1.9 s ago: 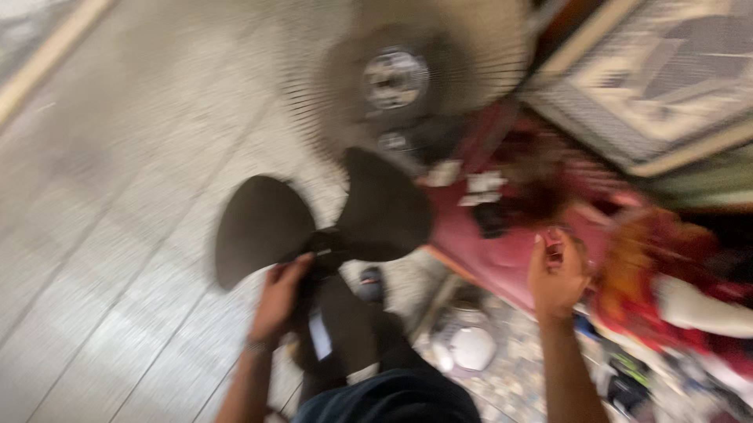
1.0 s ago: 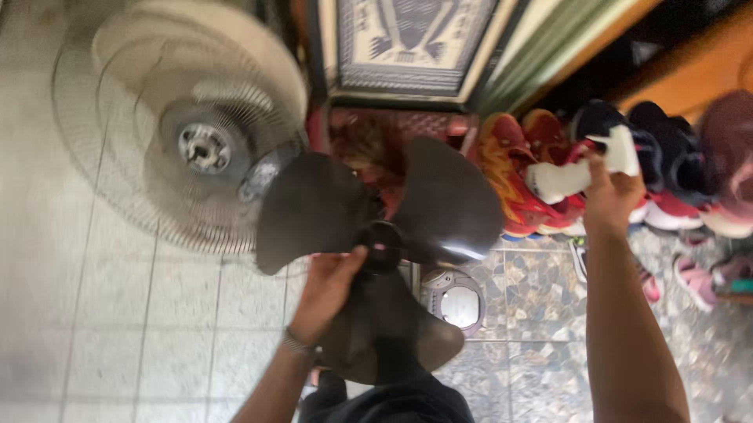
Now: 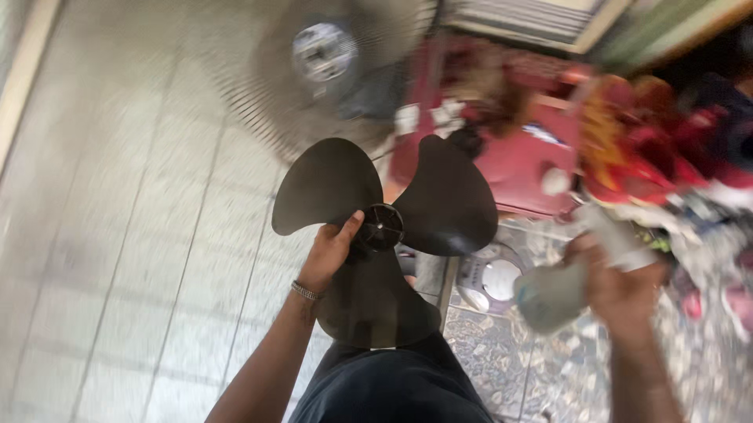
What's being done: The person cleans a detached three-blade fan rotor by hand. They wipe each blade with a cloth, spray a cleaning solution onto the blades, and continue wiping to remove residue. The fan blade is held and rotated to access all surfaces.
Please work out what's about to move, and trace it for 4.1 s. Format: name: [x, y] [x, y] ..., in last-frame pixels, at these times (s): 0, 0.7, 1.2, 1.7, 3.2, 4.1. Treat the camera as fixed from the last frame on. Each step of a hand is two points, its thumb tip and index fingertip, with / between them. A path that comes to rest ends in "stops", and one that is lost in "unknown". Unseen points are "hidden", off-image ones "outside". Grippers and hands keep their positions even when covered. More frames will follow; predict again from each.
black three-blade fan rotor: [380, 227] [256, 385] [247, 397] [249, 396] [238, 390] [240, 388]
white spray bottle: [576, 280] outside outside outside [309, 419] [292, 410]
left hand: [358, 215]/[349, 245] [229, 401]/[255, 398] [228, 412]/[256, 414] [229, 411]/[258, 420] [215, 410]/[250, 411] [216, 405]/[248, 405]
right hand: [586, 242]/[577, 226] [285, 384]/[287, 364] [259, 385]/[271, 364] [246, 372]/[261, 353] [274, 377]/[282, 360] [248, 362]/[259, 344]

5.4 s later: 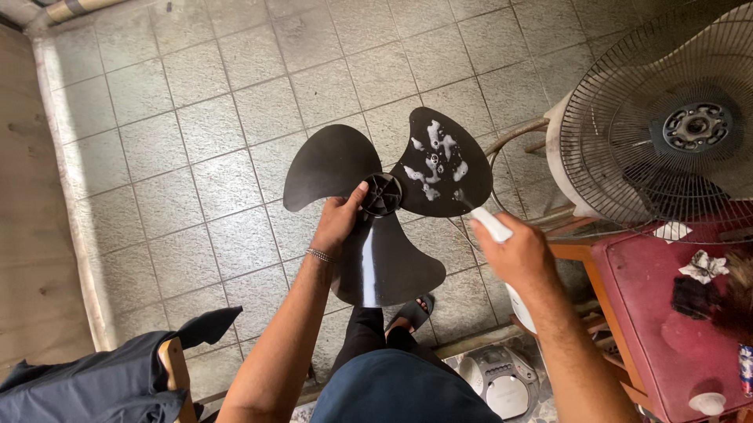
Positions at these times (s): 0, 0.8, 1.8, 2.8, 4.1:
black three-blade fan rotor: [380, 195] [388, 193] [478, 180] [658, 324] [449, 239]
white spray bottle: [513, 273] [492, 272] outside outside hidden
small dark cloth: [692, 297] [692, 297] [692, 297] hidden [712, 270]
left hand: [364, 185]/[362, 212] [372, 182]/[369, 209] [478, 160]/[463, 181] [668, 301]/[611, 294] [434, 224]/[419, 249]
right hand: [475, 226]/[484, 226] [459, 226]/[466, 225] outside outside [693, 284]/[712, 273]

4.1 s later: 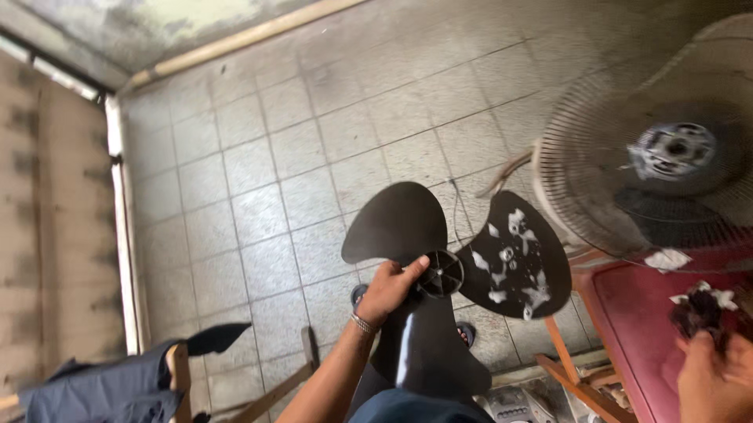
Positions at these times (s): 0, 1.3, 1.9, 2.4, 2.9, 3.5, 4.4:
black three-blade fan rotor: [439, 274] [266, 242] [261, 238] [253, 243] [253, 251] [249, 251] [245, 238]
small dark cloth: [698, 317] [252, 209] [237, 204] [235, 165] [228, 190] [225, 190] [206, 194]
left hand: [423, 260]/[413, 282] [244, 236]/[255, 262] [244, 234]/[250, 267] [235, 241]/[236, 276] [236, 249]/[234, 284] [231, 248]/[233, 280] [226, 235]/[229, 272]
right hand: [687, 330]/[707, 320] [282, 210]/[274, 202] [268, 205]/[261, 197] [265, 186]/[254, 177] [265, 194]/[254, 189] [262, 190]/[248, 186] [256, 218]/[232, 208]

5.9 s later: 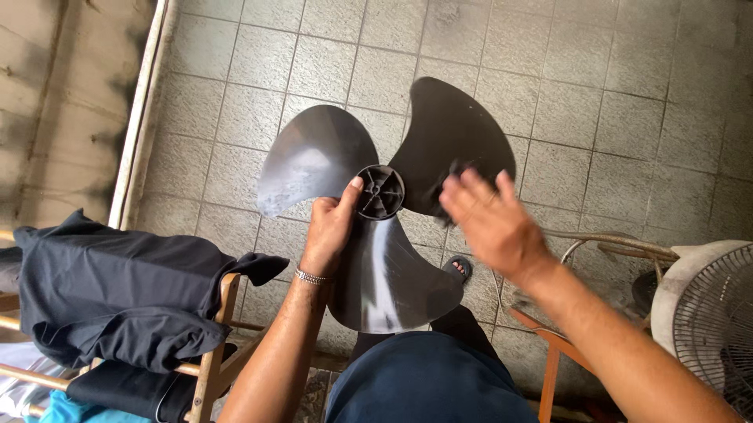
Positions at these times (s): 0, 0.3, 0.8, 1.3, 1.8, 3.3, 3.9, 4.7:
black three-blade fan rotor: [378, 193] [386, 201] [386, 218] [384, 224] [368, 211] [374, 205] [379, 208] [361, 195]
small dark cloth: [454, 190] [431, 190] [467, 136] [464, 131] [474, 203] [486, 146] [422, 189] [487, 193]
left hand: [356, 182]/[348, 226] [363, 189]/[352, 231] [368, 203]/[349, 240] [368, 208]/[345, 244] [352, 200]/[347, 232] [351, 191]/[342, 233] [358, 197]/[347, 238] [339, 186]/[337, 227]
right hand: [470, 205]/[455, 186] [448, 207]/[433, 187] [478, 159]/[469, 134] [465, 161]/[452, 138] [489, 217]/[477, 192] [490, 170]/[480, 145] [434, 200]/[416, 180] [482, 220]/[474, 194]

